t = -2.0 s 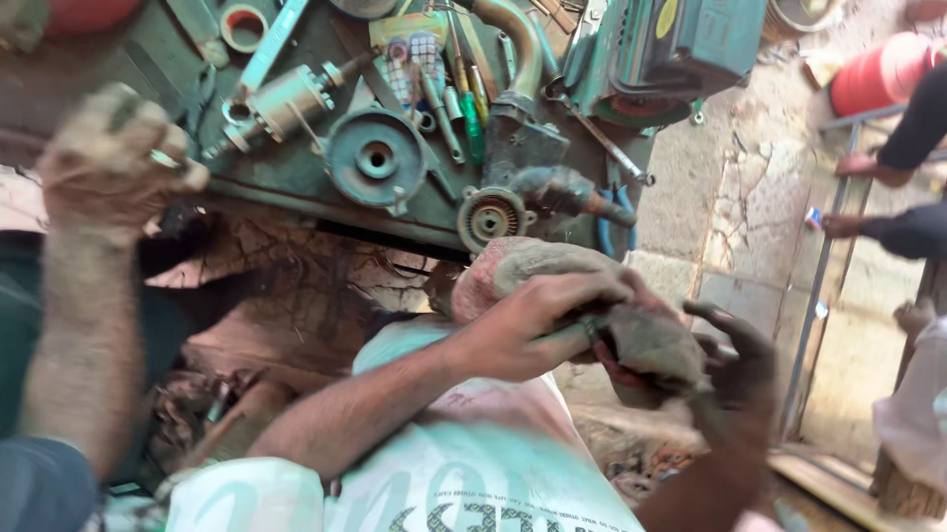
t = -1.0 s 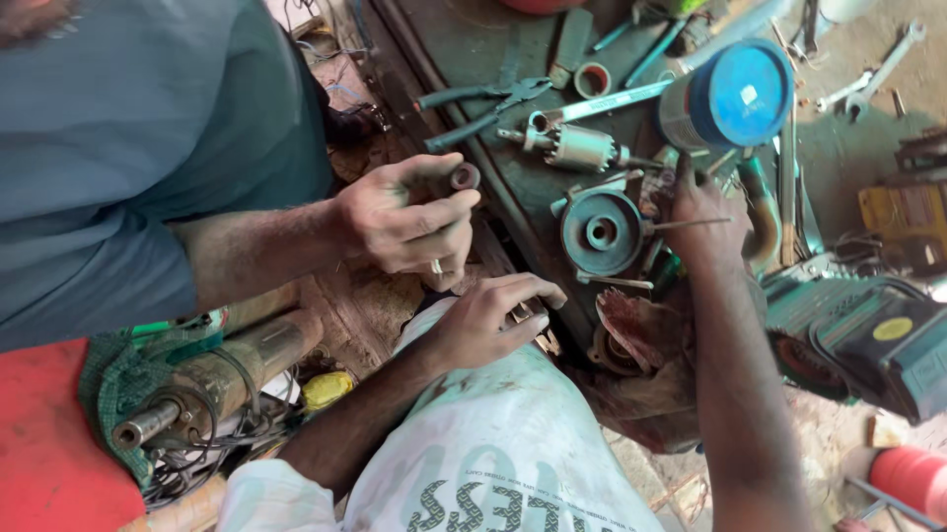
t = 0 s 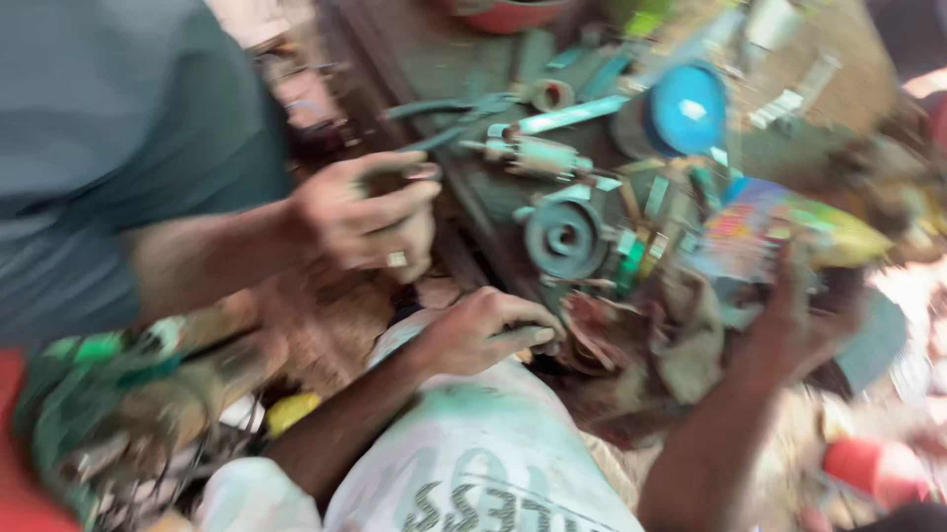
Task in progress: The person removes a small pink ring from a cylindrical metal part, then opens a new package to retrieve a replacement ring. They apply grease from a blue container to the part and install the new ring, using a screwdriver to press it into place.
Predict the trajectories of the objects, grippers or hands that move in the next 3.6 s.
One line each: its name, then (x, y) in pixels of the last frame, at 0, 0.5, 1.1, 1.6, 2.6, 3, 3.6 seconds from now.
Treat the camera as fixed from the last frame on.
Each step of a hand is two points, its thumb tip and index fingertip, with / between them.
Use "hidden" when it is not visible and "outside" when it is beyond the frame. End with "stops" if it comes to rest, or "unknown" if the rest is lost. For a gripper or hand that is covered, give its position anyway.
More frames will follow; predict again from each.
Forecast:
colorful plastic packet: (772, 233) (655, 289) (555, 283) (535, 304) (507, 290) (472, 295) (508, 301)
left hand: (547, 337)/(557, 332) (585, 310)/(588, 261) (521, 248)/(528, 237) (532, 272)/(531, 262) (511, 267)/(516, 243) (511, 295)/(508, 284) (551, 302)/(546, 318)
right hand: (779, 245)/(813, 245) (690, 317)/(708, 273) (593, 305)/(594, 280) (573, 278)/(581, 246) (551, 263)/(551, 251) (508, 316)/(522, 313) (541, 305)/(563, 326)

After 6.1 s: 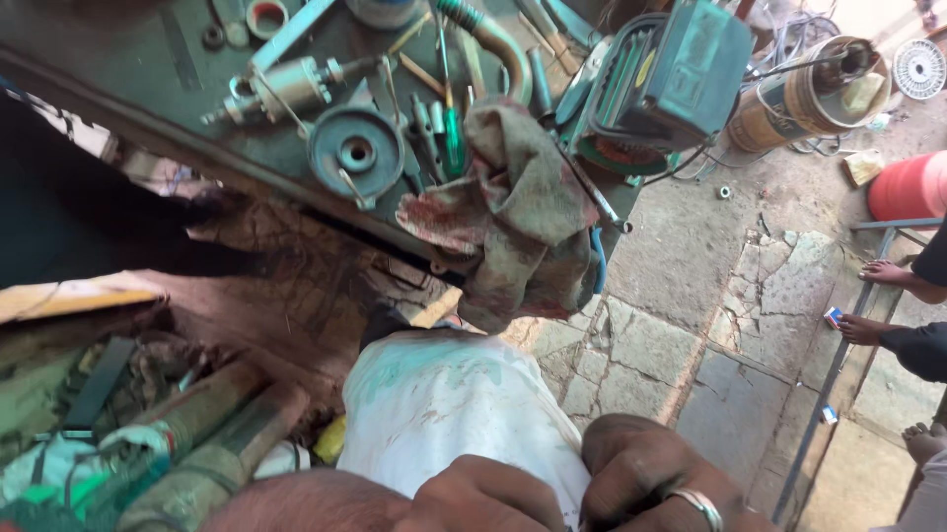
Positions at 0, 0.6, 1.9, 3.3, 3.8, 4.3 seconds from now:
colorful plastic packet: hidden (414, 314) (396, 239) (432, 260) (410, 253) (176, 129)
blue strip of packet plastic: hidden hidden (663, 198) (421, 105) stops
left hand: outside (439, 296)/(431, 295) (383, 243)/(396, 223) (412, 298)/(408, 243) (398, 287)/(386, 233) (184, 166)/(147, 123)
right hand: outside/(593, 492) (447, 314)/(436, 305) (617, 199)/(616, 180) (466, 270)/(452, 244) (462, 281)/(468, 250) (509, 271)/(516, 246)

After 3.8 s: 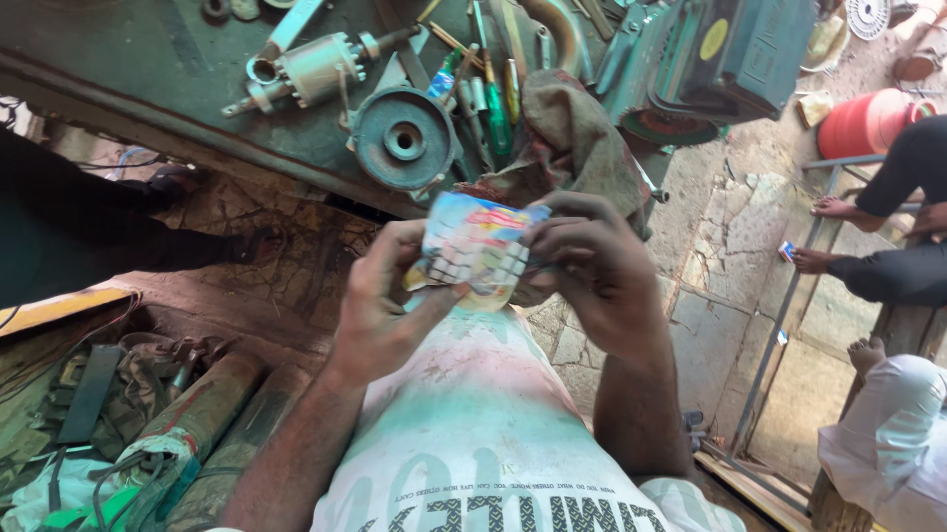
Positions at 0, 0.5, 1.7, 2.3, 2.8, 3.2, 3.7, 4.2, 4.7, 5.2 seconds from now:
colorful plastic packet: (473, 251) (176, 124) (191, 57) stops
round metal pump housing with long bolts: (402, 139) (402, 139) (399, 134) (427, 211) (491, 243) (424, 172) (413, 152) (414, 150) (413, 147) (412, 156)
small pink seal ring: hidden (561, 255) (536, 264) (567, 187) (541, 161) (454, 67) (454, 53) (449, 57) (437, 59) (439, 65)
left hand: (465, 286)/(447, 232) (193, 167)/(139, 119) (436, 189)/(319, 66) (319, 208)/(341, 144) (381, 208)/(467, 198) (323, 165)/(436, 155) (288, 154)/(371, 197) (405, 204)/(351, 129) (415, 200)/(415, 148) (422, 221)/(417, 166)
right hand: (533, 276)/(544, 246) (566, 257)/(572, 232) (545, 275)/(553, 251) (576, 197)/(570, 175) (552, 166)/(541, 148) (459, 63)/(454, 48) (454, 55)/(453, 37) (450, 57)/(450, 38) (440, 66)/(441, 50) (443, 75)/(443, 60)

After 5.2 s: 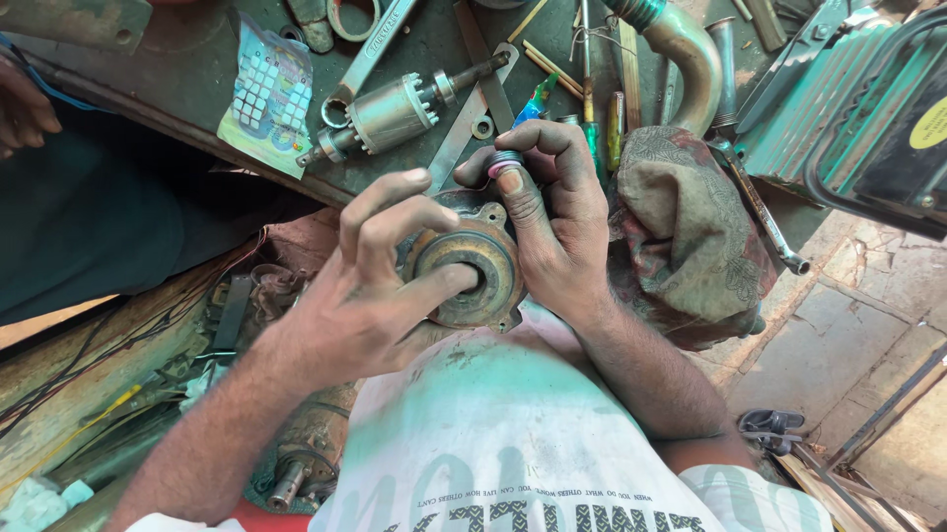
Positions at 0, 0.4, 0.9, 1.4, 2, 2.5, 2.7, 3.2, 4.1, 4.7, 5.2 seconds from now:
round metal pump housing with long bolts: (463, 266) (457, 264) (458, 263) (465, 263) (467, 260) (472, 233) (474, 229) (468, 228) (475, 269) stops
small pink seal ring: (505, 164) (507, 232) (473, 280) (476, 274) (477, 268) hidden hidden hidden hidden hidden (481, 284)
left hand: (470, 327)/(465, 283) (467, 339)/(400, 240) (438, 329)/(372, 250) (444, 332)/(396, 249) (485, 329)/(466, 282) (449, 308)/(455, 269) (445, 311)/(453, 265) (450, 312)/(461, 265) (474, 342)/(418, 217) (473, 347)/(443, 235) (475, 350)/(436, 246)
right hand: (506, 179)/(510, 155) (501, 231)/(495, 199) (506, 293)/(463, 268) (553, 321)/(467, 271) (508, 330)/(468, 267) (519, 315)/(500, 271) (530, 316)/(522, 280) (522, 316)/(503, 280) (481, 284)/(447, 185) (494, 287)/(450, 186) (486, 280)/(461, 183)

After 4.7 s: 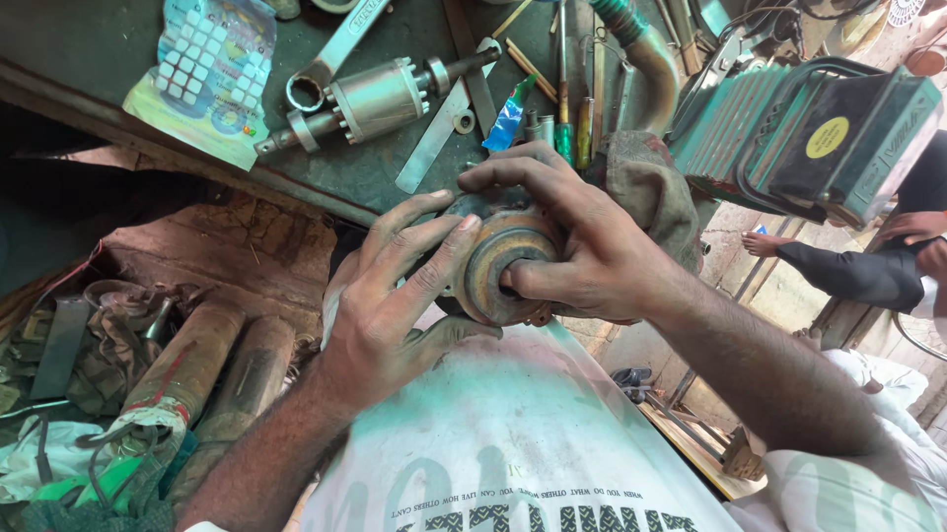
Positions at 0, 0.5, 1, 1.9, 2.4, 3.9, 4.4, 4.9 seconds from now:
round metal pump housing with long bolts: (503, 263) (502, 265) (513, 254) (496, 264) (502, 263) (486, 264) stops
small pink seal ring: hidden (512, 274) (514, 266) (509, 276) (506, 279) (495, 279) (514, 291) (470, 296)
left hand: (490, 340)/(475, 225) (498, 341)/(474, 236) (483, 320)/(503, 281) (383, 264)/(347, 223) (510, 332)/(498, 262) (480, 303)/(481, 258) (485, 303)/(488, 283) (441, 295)/(445, 267)
right hand: (519, 276)/(470, 174) (551, 266)/(516, 170) (536, 325)/(526, 265) (589, 291)/(598, 232) (630, 223)/(558, 129) (597, 211)/(547, 127) (599, 223)/(550, 135) (589, 217)/(548, 132)

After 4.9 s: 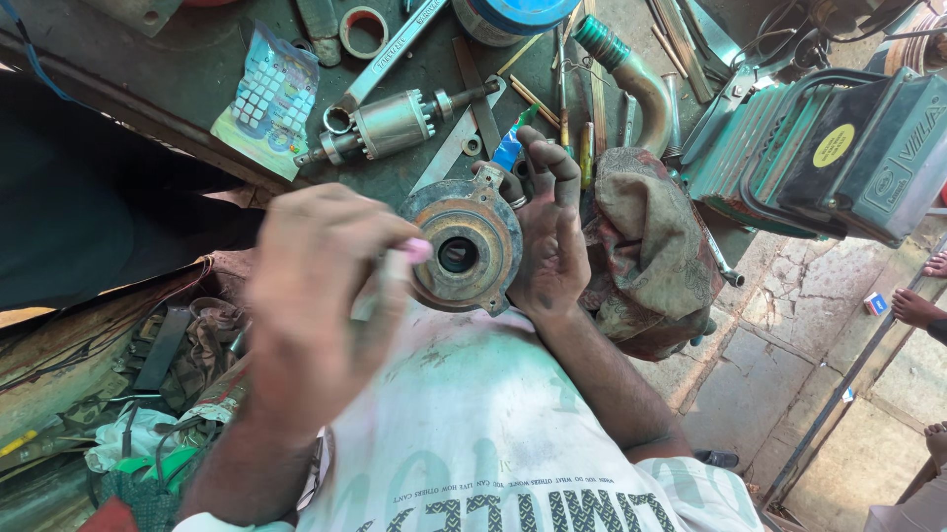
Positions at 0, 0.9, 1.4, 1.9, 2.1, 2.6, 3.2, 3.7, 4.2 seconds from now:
small pink seal ring: (416, 251) (208, 166) (266, 145) hidden hidden hidden hidden hidden hidden
blue grease container: (506, 21) (506, 21) (506, 21) (506, 21) outside outside (430, 24) (446, 53) (447, 66)
round blue lid: (525, 10) (525, 10) (525, 10) outside outside (573, 25) outside outside outside
left hand: (401, 257)/(401, 230) (238, 128)/(242, 135) (318, 125)/(304, 125) (459, 94)/outside (483, 94)/outside (457, 53)/outside (452, 82)/outside (450, 87)/outside (460, 119)/outside
right hand: (570, 216)/(539, 145) (644, 225)/(625, 182) (604, 139)/(643, 97) (478, 32)/outside (471, 23)/outside (521, 109)/outside (570, 97)/(518, 24) (525, 186)/(486, 63) (512, 204)/(490, 103)

